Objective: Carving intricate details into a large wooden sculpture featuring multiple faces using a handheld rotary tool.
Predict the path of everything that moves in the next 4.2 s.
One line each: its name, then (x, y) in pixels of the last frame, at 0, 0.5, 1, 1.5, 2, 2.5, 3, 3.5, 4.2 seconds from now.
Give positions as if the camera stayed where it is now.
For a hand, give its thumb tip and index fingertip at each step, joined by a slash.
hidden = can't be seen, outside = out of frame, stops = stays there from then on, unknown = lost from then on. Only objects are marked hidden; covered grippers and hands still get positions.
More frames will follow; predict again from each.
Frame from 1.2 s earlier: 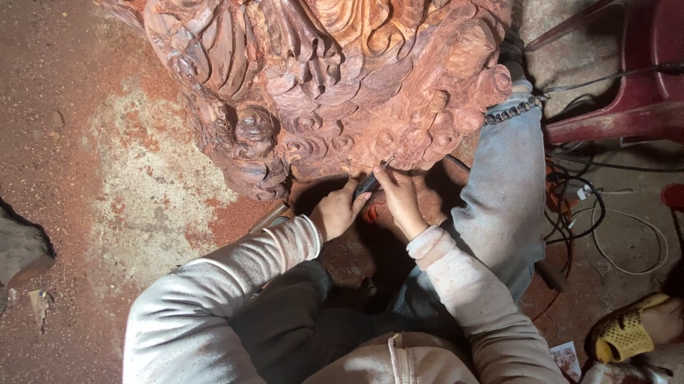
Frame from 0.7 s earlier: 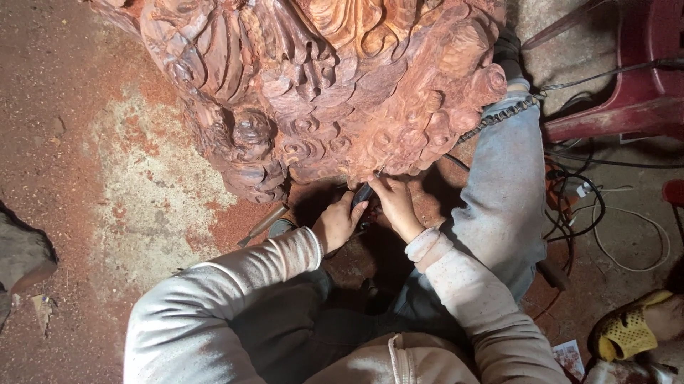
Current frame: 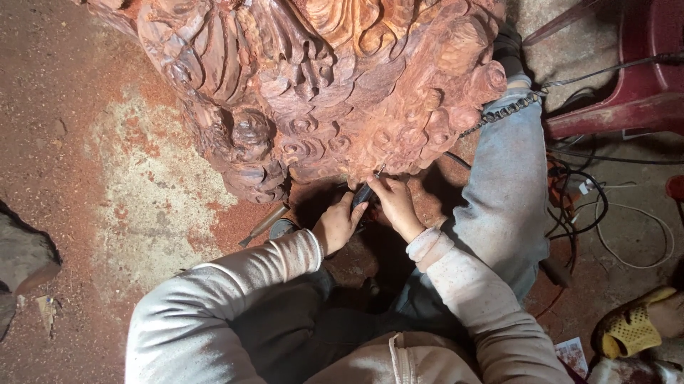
left hand: (366, 204)/(356, 203) (362, 206)/(354, 207) (361, 203)/(351, 196) (360, 205)/(350, 200) (350, 200)/(350, 215) (357, 202)/(352, 213) (355, 191)/(345, 198) stops
right hand: (366, 179)/(366, 193) (364, 178)/(365, 195) (364, 178)/(365, 195) (361, 178)/(364, 198) (366, 180)/(360, 177) stops

